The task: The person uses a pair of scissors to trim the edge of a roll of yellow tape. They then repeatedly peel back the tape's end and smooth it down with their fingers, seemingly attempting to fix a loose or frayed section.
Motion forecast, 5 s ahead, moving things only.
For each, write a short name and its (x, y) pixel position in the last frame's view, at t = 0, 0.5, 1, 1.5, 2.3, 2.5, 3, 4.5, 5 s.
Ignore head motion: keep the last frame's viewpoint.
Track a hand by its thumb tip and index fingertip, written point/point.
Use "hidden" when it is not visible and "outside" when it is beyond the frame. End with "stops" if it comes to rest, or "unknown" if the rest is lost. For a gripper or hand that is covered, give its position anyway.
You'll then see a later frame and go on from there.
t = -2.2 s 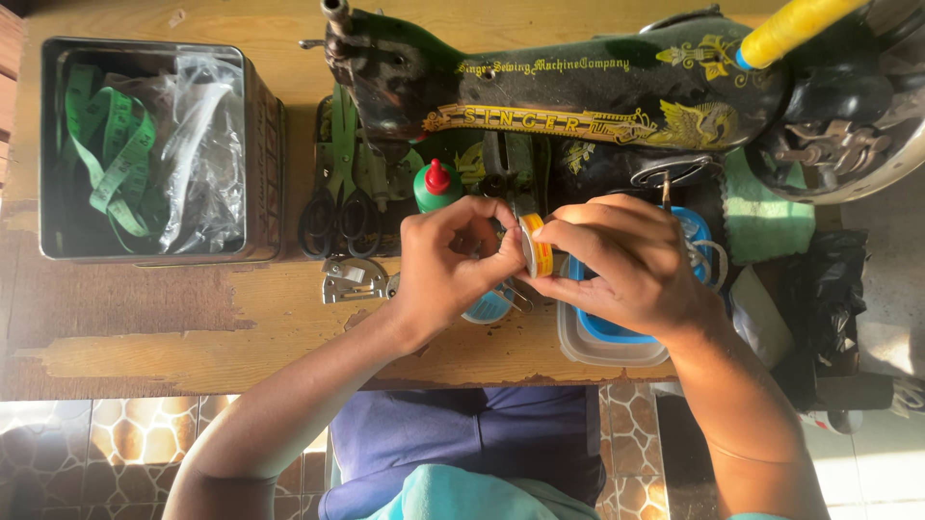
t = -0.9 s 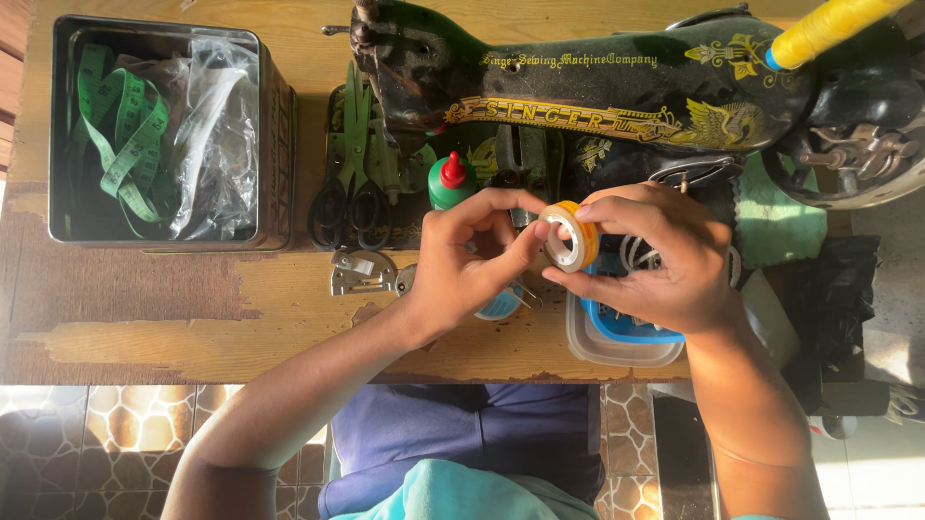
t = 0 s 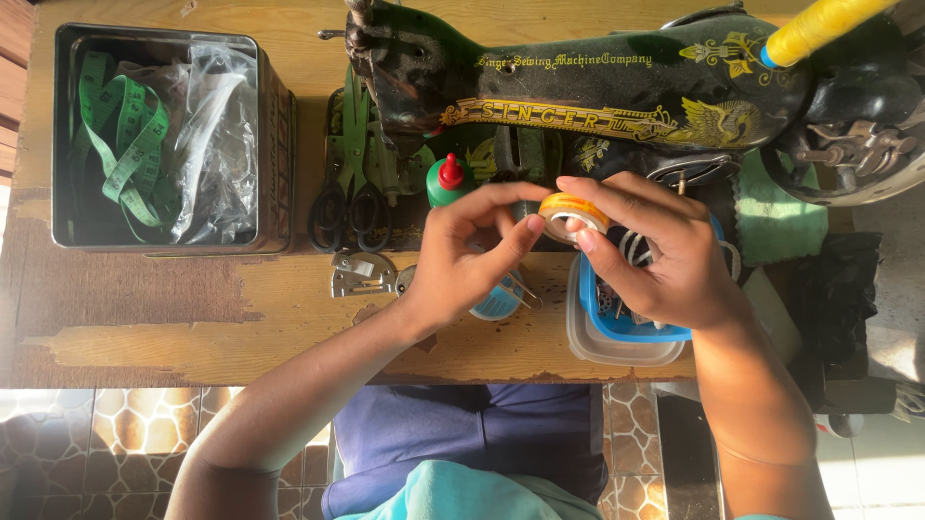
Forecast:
small roll of yellow tape: (572, 220) (561, 216) (571, 218) (574, 223) (574, 221) (579, 223) (578, 233) (550, 283) (543, 266)
left hand: (535, 226)/(544, 199) (527, 223)/(531, 215) (537, 236)/(535, 226) (543, 246)/(534, 234) (546, 250)/(532, 244) (550, 256)/(549, 219) (562, 271)/(572, 228) (557, 289)/(569, 220) (549, 268)/(556, 236)
right hand: (581, 230)/(570, 176) (589, 242)/(585, 180) (596, 236)/(587, 185) (597, 229)/(583, 189) (601, 226)/(592, 186) (604, 218)/(595, 186) (601, 215)/(588, 187) (575, 272)/(601, 202) (563, 286)/(560, 264)

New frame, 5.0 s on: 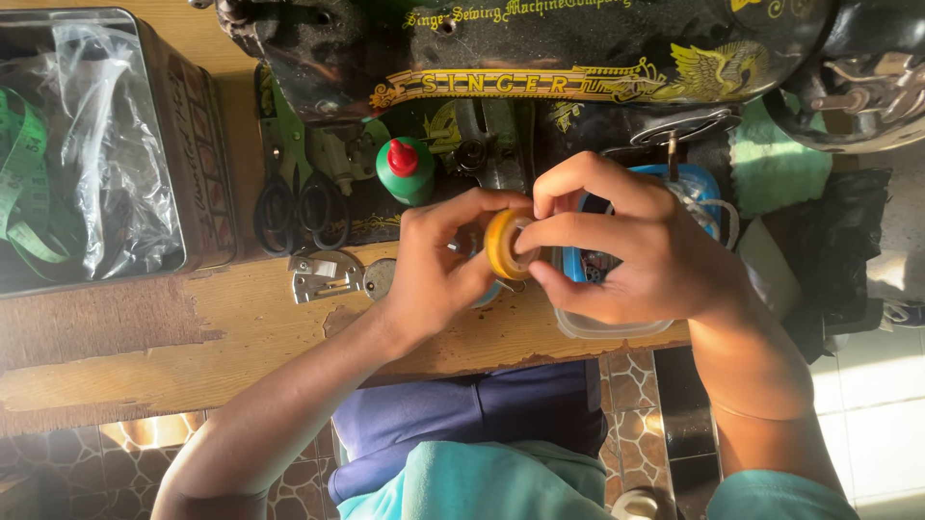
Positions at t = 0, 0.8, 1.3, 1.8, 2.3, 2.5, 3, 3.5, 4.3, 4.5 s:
small roll of yellow tape: (512, 244) (525, 202) (524, 183) (521, 196) (524, 197) (528, 196) (529, 194) (525, 195) stops
left hand: (519, 244)/(524, 205) (483, 184)/(526, 162) (514, 224)/(507, 130) (521, 246)/(523, 148) (518, 240)/(527, 158) (525, 243)/(527, 158) (531, 245)/(518, 159) (528, 246)/(514, 151) (533, 242)/(516, 168) (528, 238)/(504, 156)
right hand: (536, 266)/(528, 245) (533, 237)/(535, 201) (544, 227)/(552, 192) (534, 233)/(537, 164) (551, 205)/(562, 187) (549, 203)/(555, 186) (561, 204)/(566, 193) (573, 192)/(580, 191) (552, 209)/(576, 203) (553, 204)/(572, 185)

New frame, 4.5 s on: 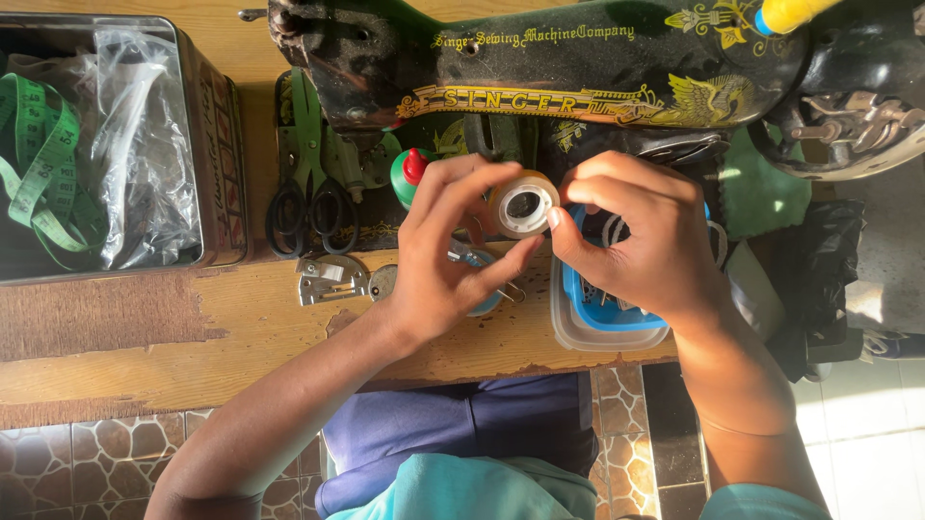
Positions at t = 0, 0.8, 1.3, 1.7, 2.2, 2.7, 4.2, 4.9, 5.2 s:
small roll of yellow tape: (525, 205) (547, 196) (549, 197) (536, 204) (539, 213) (543, 228) (526, 244) (524, 251) (525, 253)
left hand: (529, 246)/(511, 168) (522, 225)/(517, 188) (521, 226)/(523, 187) (514, 216)/(518, 182) (536, 252)/(528, 171) (528, 260)/(526, 195) (534, 276)/(512, 211) (537, 286)/(516, 218) (537, 285)/(509, 215)
right hand: (554, 214)/(572, 197) (571, 203)/(590, 187) (576, 205)/(577, 169) (556, 206)/(549, 178) (557, 210)/(563, 191) (557, 224)/(579, 218) (537, 241)/(549, 218) stops

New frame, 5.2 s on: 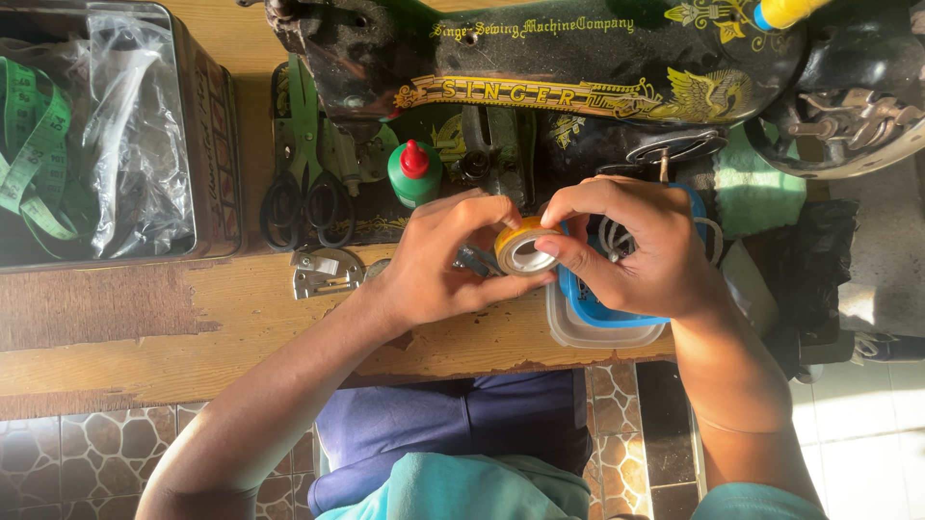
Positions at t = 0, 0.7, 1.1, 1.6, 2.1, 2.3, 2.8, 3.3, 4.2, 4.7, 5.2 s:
small roll of yellow tape: (528, 248) (524, 259) (525, 256) (531, 238) (532, 235) (539, 225) (531, 219) (527, 219) (546, 207) (541, 193) (551, 183)
left hand: (538, 281)/(512, 210) (534, 286)/(522, 223) (541, 286)/(521, 218) (539, 262)/(507, 212) (535, 257)/(514, 203) (532, 270)/(538, 202) (519, 258)/(542, 172) (515, 257)/(539, 169) (536, 256)/(527, 173) (539, 239)/(523, 159) (536, 221)/(530, 155)
right hand: (543, 238)/(554, 214) (534, 247)/(547, 222) (538, 247)/(550, 221) (547, 228)/(545, 205) (538, 243)/(572, 231) (543, 236)/(585, 222) (529, 238)/(550, 218) (529, 255)/(540, 218) (544, 235)/(559, 167) (569, 216)/(564, 157) (577, 207)/(565, 154)

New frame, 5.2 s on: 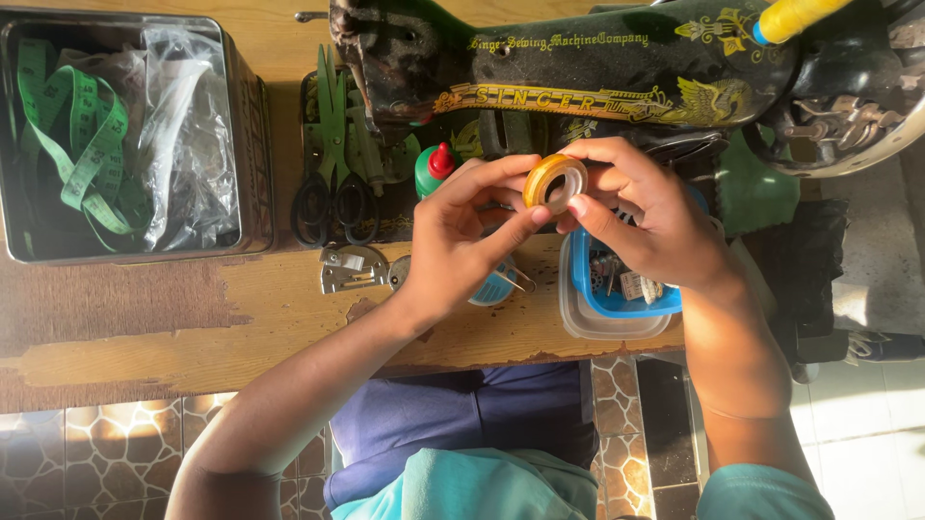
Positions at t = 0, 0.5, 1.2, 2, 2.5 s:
small roll of yellow tape: (555, 185) (547, 196) (549, 196) (550, 189) (542, 198)
left hand: (543, 219)/(537, 159) (530, 209)/(525, 183) (535, 217)/(528, 179) (543, 234)/(533, 154) (540, 232)/(536, 164)
right hand: (579, 207)/(567, 160) (565, 215)/(568, 174) (571, 211)/(576, 181) (550, 231)/(568, 193) (546, 233)/(549, 197)

